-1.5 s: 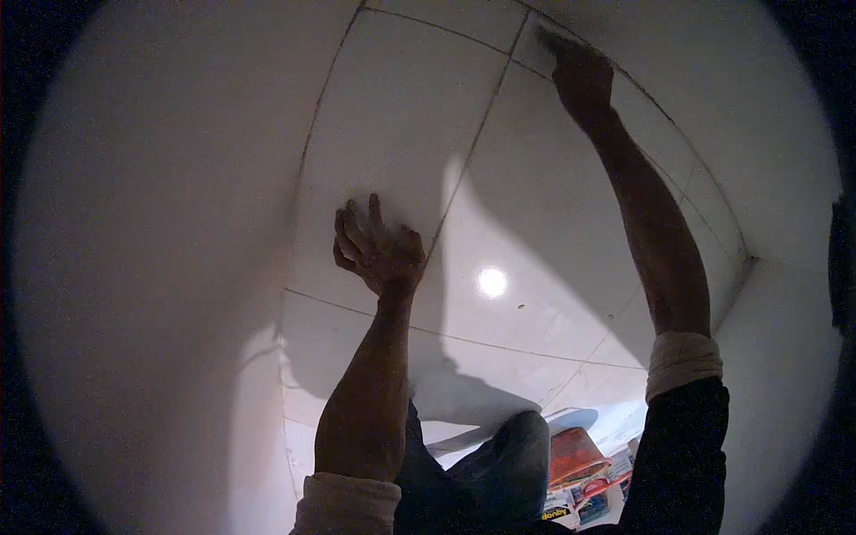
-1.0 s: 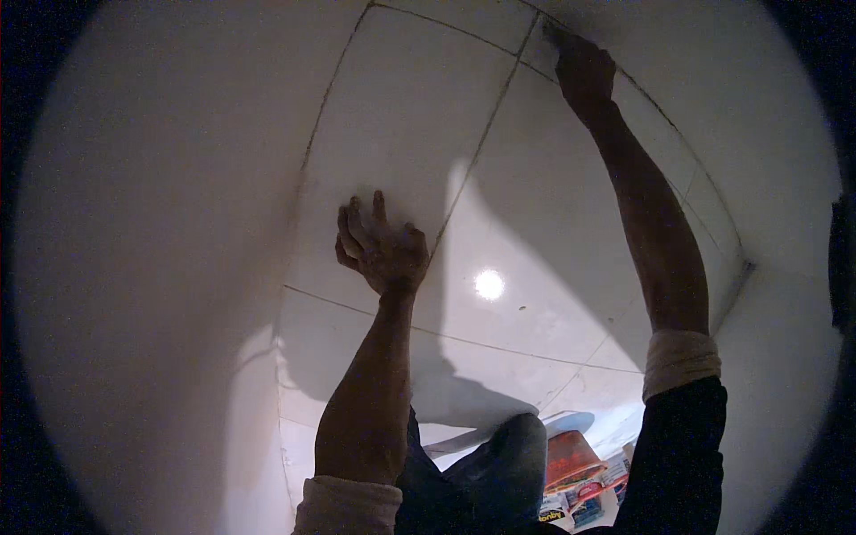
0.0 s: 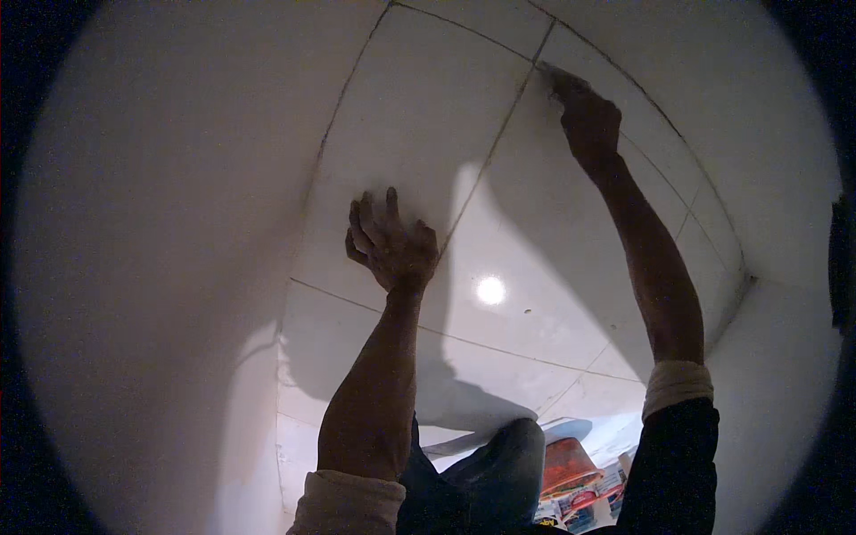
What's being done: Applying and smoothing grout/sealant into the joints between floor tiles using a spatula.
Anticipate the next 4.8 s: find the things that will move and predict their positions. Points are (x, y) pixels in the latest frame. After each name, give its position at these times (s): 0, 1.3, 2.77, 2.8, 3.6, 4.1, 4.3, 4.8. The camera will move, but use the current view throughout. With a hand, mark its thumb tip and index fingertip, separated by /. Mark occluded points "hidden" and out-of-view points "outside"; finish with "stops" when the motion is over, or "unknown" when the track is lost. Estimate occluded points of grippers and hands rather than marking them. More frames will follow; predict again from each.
flat metal grout spatula: (552, 74) outside outside (407, 11) (406, 32) (450, 6) (432, 9) (456, 7)
right hand: (572, 90)/(555, 63) outside outside (432, 1)/(428, 2) (438, 23)/(432, 15) (456, 10)/outside (453, 14)/outside (457, 13)/(458, 8)

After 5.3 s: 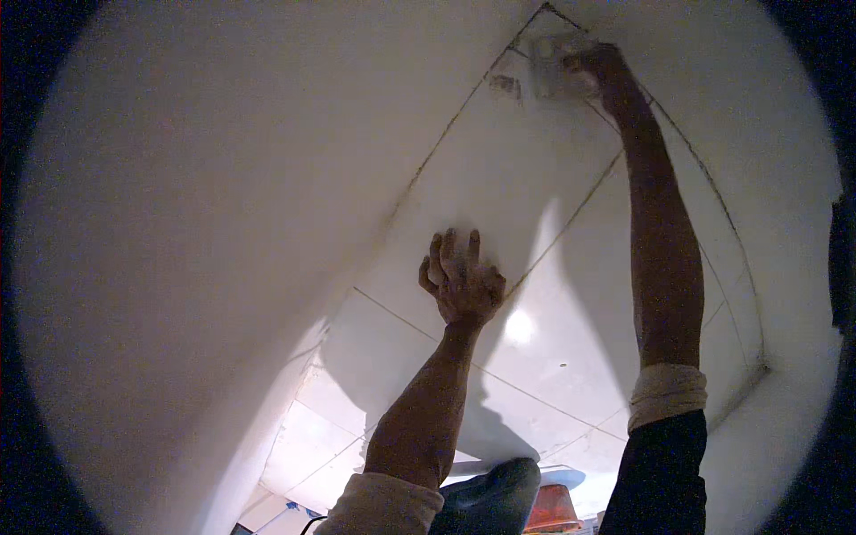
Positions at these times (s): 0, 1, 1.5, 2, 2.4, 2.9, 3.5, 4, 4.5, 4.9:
flat metal grout spatula: (559, 66) (545, 66) (556, 89) (537, 70) (550, 23) (525, 36) (490, 125) (552, 142) (613, 335) (582, 453)
left hand: (490, 267)/(474, 232) (491, 257)/(474, 225) (490, 253)/(473, 220) (492, 250)/(475, 217) (493, 247)/(477, 214) (494, 244)/(477, 211) (497, 237)/(478, 204) (502, 233)/(486, 200) (503, 232)/(496, 211) (525, 453)/(534, 438)
right hand: (571, 75)/(561, 61) (560, 81)/(556, 68) (559, 99)/(560, 81) (549, 81)/(549, 66) (556, 39)/(556, 35) (531, 48)/(524, 40) (511, 125)/(510, 122) (556, 160)/(560, 144) (617, 352)/(623, 332) (588, 463)/(594, 443)

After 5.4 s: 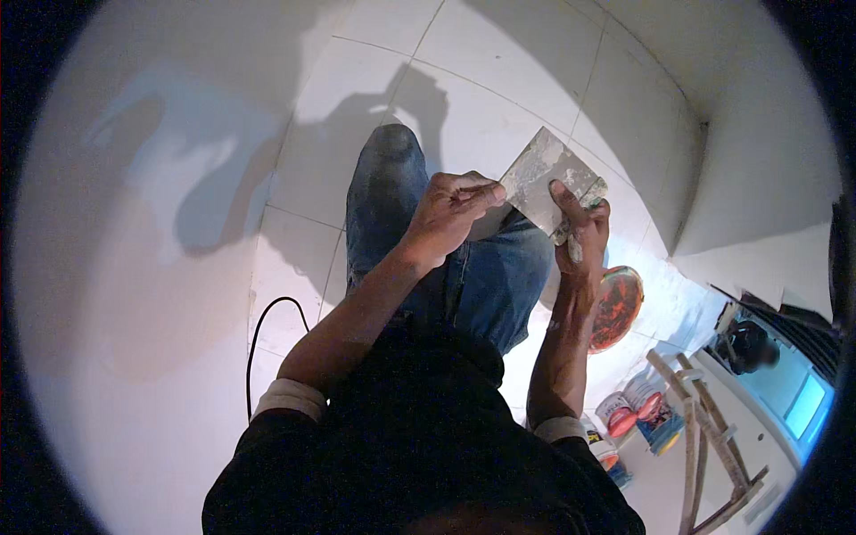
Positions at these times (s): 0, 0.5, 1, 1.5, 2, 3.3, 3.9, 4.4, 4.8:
flat metal grout spatula: (550, 181) (557, 166) (518, 175) (540, 129) (558, 17) (638, 97) (607, 124) (616, 43) (619, 60)
left hand: (504, 188)/(505, 195) (506, 165)/(507, 174) (505, 124)/(505, 137) (419, 68)/(415, 42) outside outside outside stops
right hand: (559, 181)/(573, 180) (558, 173)/(578, 170) (527, 177)/(546, 170) (546, 128)/(548, 135) (568, 33)/(562, 26) (638, 105)/(637, 104) (627, 125)/(621, 119) (634, 45)/(635, 48) (640, 64)/(639, 63)

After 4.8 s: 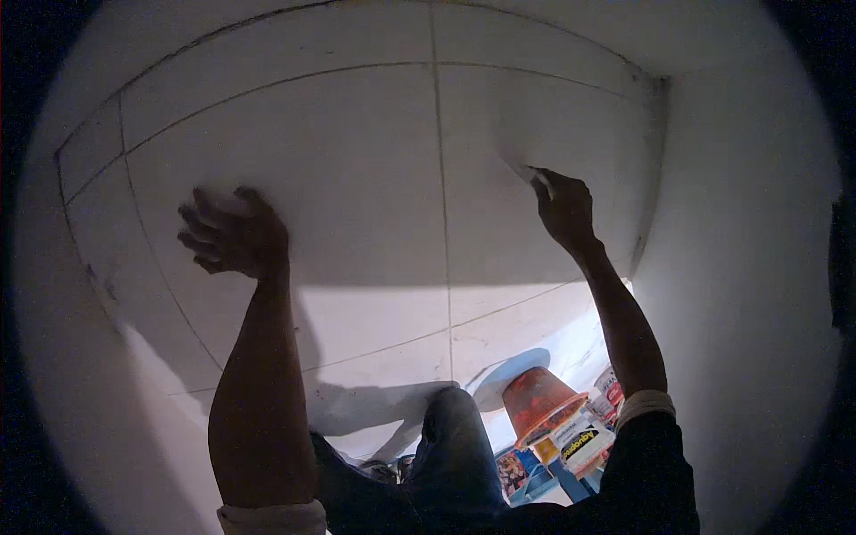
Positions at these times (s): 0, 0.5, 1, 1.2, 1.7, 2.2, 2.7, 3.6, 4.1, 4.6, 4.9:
flat metal grout spatula: (527, 174) (620, 117) (581, 177) (633, 154) (627, 219) (588, 249) (502, 93) (522, 70) (432, 154) (359, 157) (322, 70)
right hand: (560, 170)/(559, 161) (615, 132)/(620, 127) (599, 174)/(599, 166) (623, 167)/(624, 163) (617, 227)/(620, 228) (581, 271)/(583, 264) (523, 131)/(506, 111) (522, 85)/(502, 68) (454, 146)/(430, 137) (390, 133)/(359, 129) (356, 76)/(334, 70)

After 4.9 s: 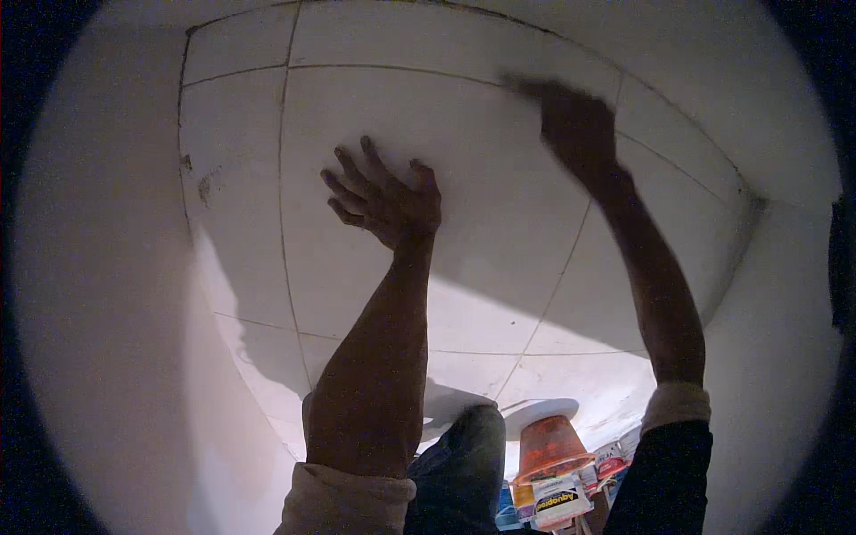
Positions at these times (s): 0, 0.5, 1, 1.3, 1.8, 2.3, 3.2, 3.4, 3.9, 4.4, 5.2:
flat metal grout spatula: (526, 88) (519, 79) (535, 79) (495, 68) (537, 151) (571, 237) (571, 289) (575, 310) (646, 239) (625, 184) (626, 225)
right hand: (554, 110)/(535, 94) (558, 87)/(543, 73) (555, 84)/(539, 68) (527, 74)/(502, 54) (565, 172)/(545, 152) (586, 258)/(573, 238) (591, 288)/(585, 265) (588, 315)/(580, 299) (644, 255)/(646, 250) (632, 191)/(637, 183) (655, 225)/(638, 206)

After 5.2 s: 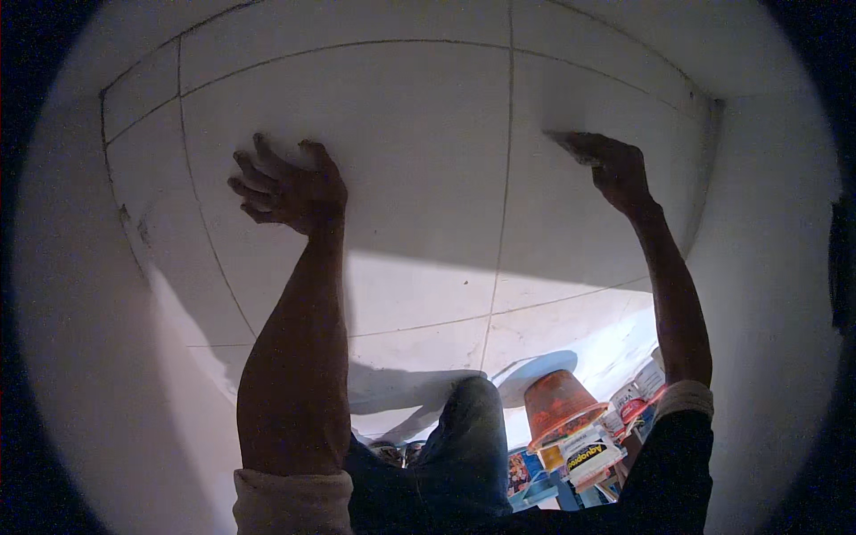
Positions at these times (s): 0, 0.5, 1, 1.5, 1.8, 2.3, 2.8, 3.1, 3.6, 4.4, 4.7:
flat metal grout spatula: (570, 144) (637, 109) (525, 125) (580, 168) (592, 31) (620, 78) (624, 81) (583, 146) (593, 157) (550, 222) (591, 158)
right hand: (602, 136)/(577, 120) (639, 118)/(639, 108) (555, 122)/(546, 109) (605, 165)/(586, 152) (604, 49)/(591, 34) (617, 93)/(607, 76) (625, 91)/(613, 75) (613, 142)/(593, 130) (613, 155)/(593, 138) (570, 231)/(551, 217) (600, 164)/(594, 145)

